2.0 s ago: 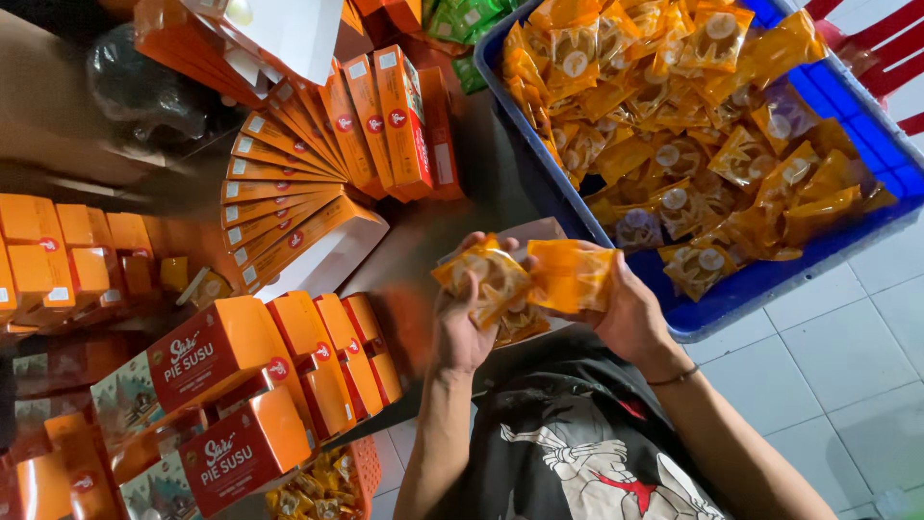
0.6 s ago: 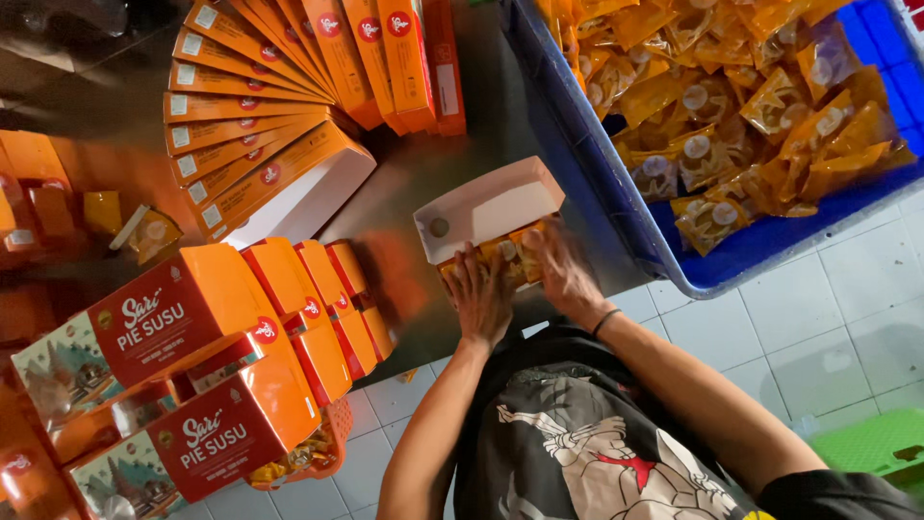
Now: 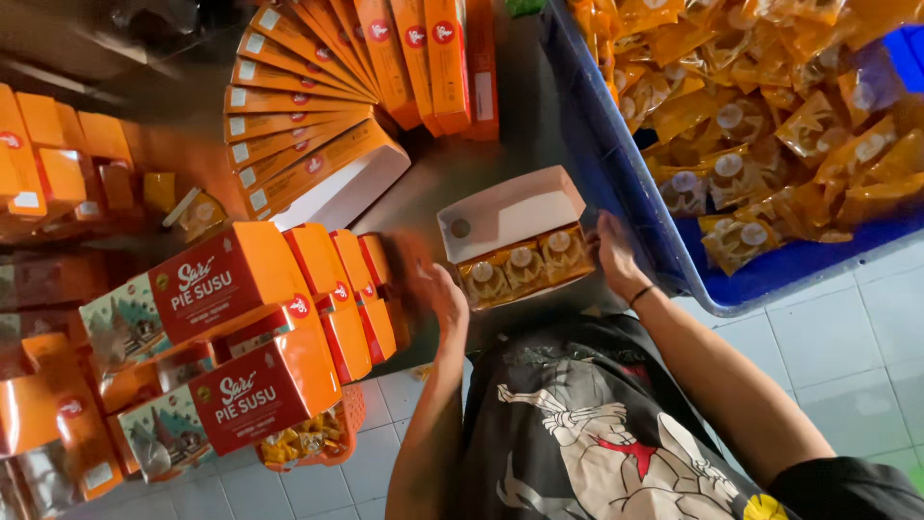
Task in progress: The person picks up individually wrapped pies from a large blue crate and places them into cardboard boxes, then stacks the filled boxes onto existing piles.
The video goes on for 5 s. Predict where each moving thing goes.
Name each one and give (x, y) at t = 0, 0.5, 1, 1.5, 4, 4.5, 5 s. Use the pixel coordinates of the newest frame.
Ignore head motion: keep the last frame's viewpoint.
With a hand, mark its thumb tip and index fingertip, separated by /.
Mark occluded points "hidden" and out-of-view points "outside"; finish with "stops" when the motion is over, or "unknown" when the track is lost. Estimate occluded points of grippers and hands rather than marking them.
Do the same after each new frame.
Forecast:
orange and red Pie Susu box: (517, 246) (517, 264) (521, 264) (439, 277) (124, 399) stops
orange and red Pie Susu box: (458, 65) (458, 65) (458, 65) (458, 65) (517, 42) (540, 243) (548, 236)
left hand: (443, 264)/(431, 261) (465, 289)/(461, 260) (512, 288)/(496, 256) outside/(297, 456) (412, 337)/(406, 329) (489, 274)/(456, 255) (559, 212)/(542, 193)
right hand: (602, 220)/(588, 220) (547, 280)/(543, 238) (550, 296)/(517, 241) (488, 364)/(413, 345) (525, 120)/(543, 105) (583, 222)/(596, 185) (741, 32)/(711, 81)

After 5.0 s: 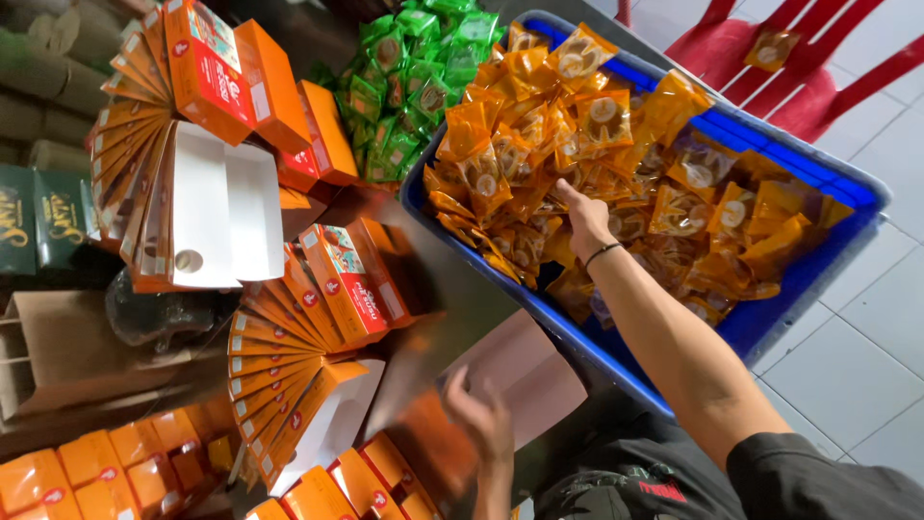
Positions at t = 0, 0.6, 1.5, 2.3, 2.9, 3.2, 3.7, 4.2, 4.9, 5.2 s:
bunch of orange wrapped pies: hidden (605, 243) (541, 360) (476, 447) (476, 441) (507, 423) (494, 429) (483, 435) stops
bunch of orange wrapped pies: hidden hidden hidden hidden hidden hidden hidden hidden (652, 294) (593, 322)
left hand: (484, 388)/(464, 378) (535, 262)/(528, 257) (478, 386)/(486, 379) (439, 459)/(453, 441) (462, 465)/(444, 449) (478, 443)/(470, 428) (504, 452)/(481, 427) (572, 385)/(564, 360) (608, 289)/(599, 289) (573, 323)/(566, 317)
right hand: (558, 187)/(570, 213) (628, 264)/(634, 261) (555, 354)/(559, 339) (484, 456)/(480, 420) (465, 471)/(491, 444) (487, 446)/(506, 420) (517, 447)/(512, 426) (634, 291)/(660, 257) (681, 339)/(674, 330) (623, 322)/(637, 327)

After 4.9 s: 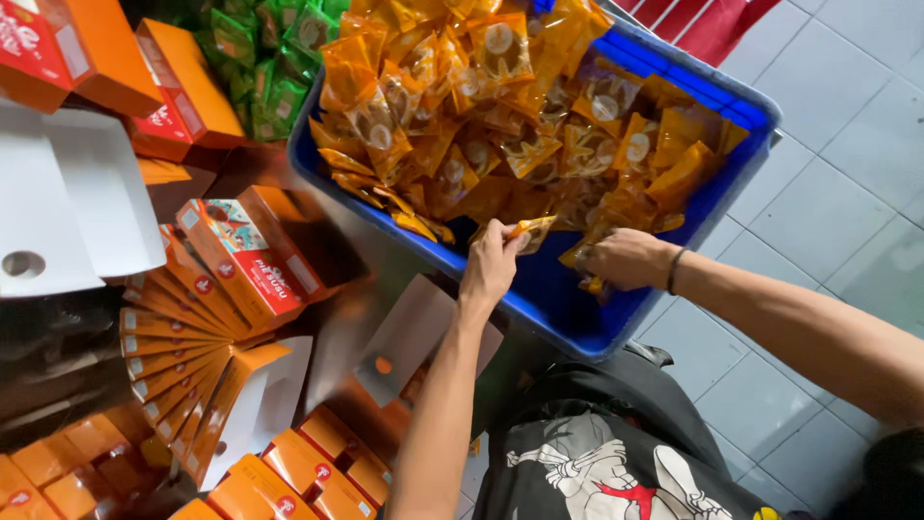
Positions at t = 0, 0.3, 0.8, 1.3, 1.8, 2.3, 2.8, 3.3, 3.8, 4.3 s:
bunch of orange wrapped pies: (566, 246) (499, 289) (430, 375) (442, 377) (442, 378) (443, 380) (444, 381) (444, 381) (444, 381) hidden
bunch of orange wrapped pies: hidden hidden hidden hidden hidden hidden (552, 186) (505, 266) (450, 328) (414, 381)
left hand: (521, 246)/(513, 246) (479, 292)/(473, 285) (415, 403)/(393, 380) (438, 401)/(406, 387) (453, 364)/(437, 344) (539, 155)/(505, 184) (521, 229)/(515, 214) (504, 284)/(498, 279) (416, 357)/(400, 342) (398, 393)/(365, 377)
right hand: (598, 286)/(591, 277) (530, 285)/(545, 287) (428, 390)/(447, 357) (466, 387)/(470, 368) (603, 183)/(588, 147) (617, 124)/(638, 125) (590, 194)/(596, 194) (515, 282)/(528, 240) (494, 315)/(490, 300) (439, 379)/(446, 348)

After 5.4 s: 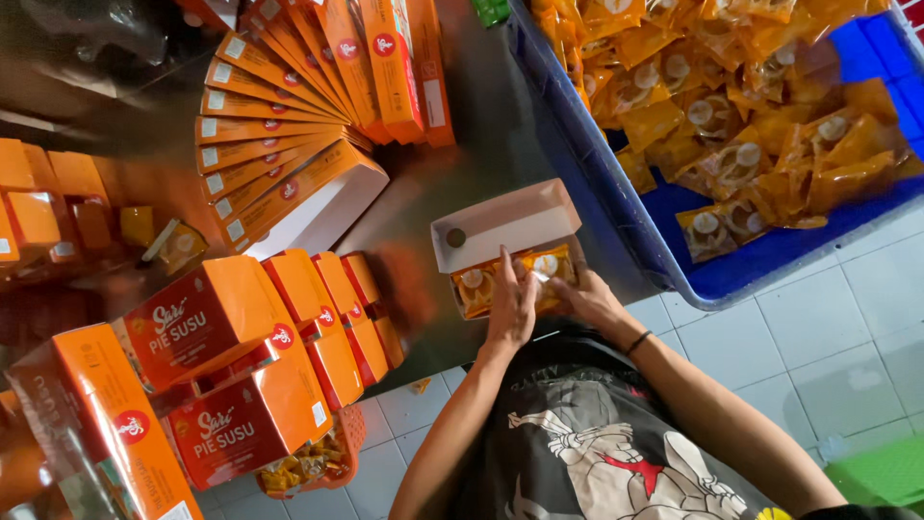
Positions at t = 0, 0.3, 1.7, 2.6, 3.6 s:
orange and red Pie Susu box: (508, 248) (508, 248) (507, 267) (508, 273) (211, 380)
left hand: (534, 283)/(505, 254) (513, 296)/(489, 260) (441, 268)/(445, 269) (500, 312)/(480, 275) outside
right hand: (538, 290)/(558, 266) (557, 261)/(568, 253) (547, 211)/(546, 229) (554, 296)/(509, 240) (385, 439)/(357, 413)

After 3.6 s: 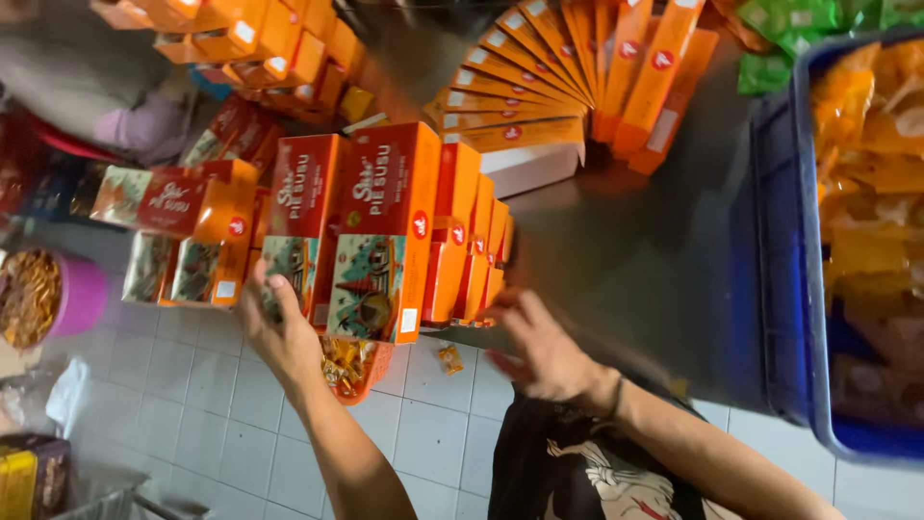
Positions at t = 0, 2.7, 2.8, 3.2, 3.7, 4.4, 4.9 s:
orange and red Pie Susu box: (624, 65) (624, 214) (641, 213) (657, 219) (663, 228) (665, 304) (665, 304)
orange and red Pie Susu box: (664, 79) (631, 201) (637, 220) (650, 227) (720, 210) stops
right hand: (488, 362)/(481, 326) (698, 229)/(723, 225) (735, 217)/(782, 206) (640, 290)/(642, 288) (715, 308)/(685, 305) (906, 338)/(887, 321) outside

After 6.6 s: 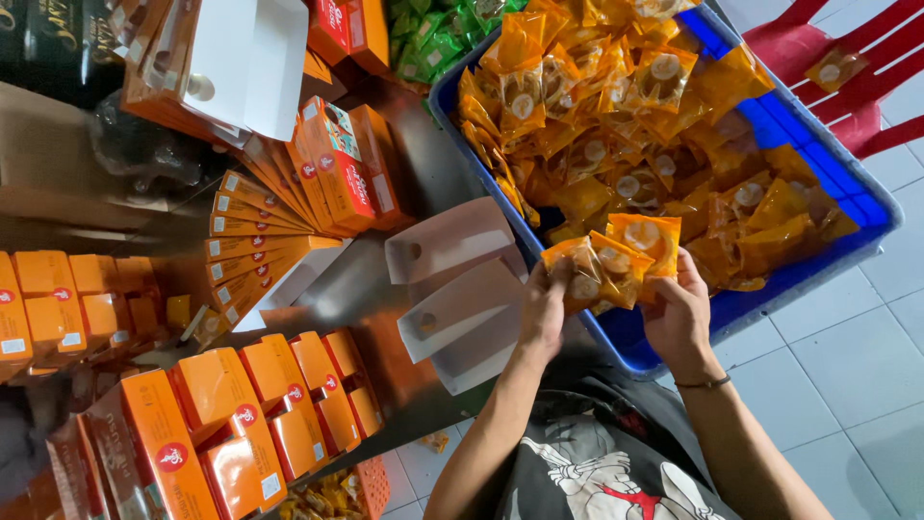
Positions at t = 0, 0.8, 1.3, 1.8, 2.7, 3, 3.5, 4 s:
bunch of orange wrapped pies: (614, 261) (592, 271) (523, 306) (434, 354) (371, 382) (386, 383) (449, 377) (465, 370)
left hand: (566, 258)/(572, 265) (568, 267)/(569, 268) (542, 312)/(538, 301) (404, 357)/(426, 344) (335, 406)/(345, 383) (350, 401)/(369, 379) (414, 386)/(424, 366) (452, 383)/(445, 367)
right hand: (649, 293)/(661, 255) (652, 271)/(655, 265) (527, 339)/(529, 316) (437, 363)/(440, 356) (384, 403)/(406, 378) (391, 385)/(392, 367) (433, 394)/(455, 362) (477, 379)/(488, 368)

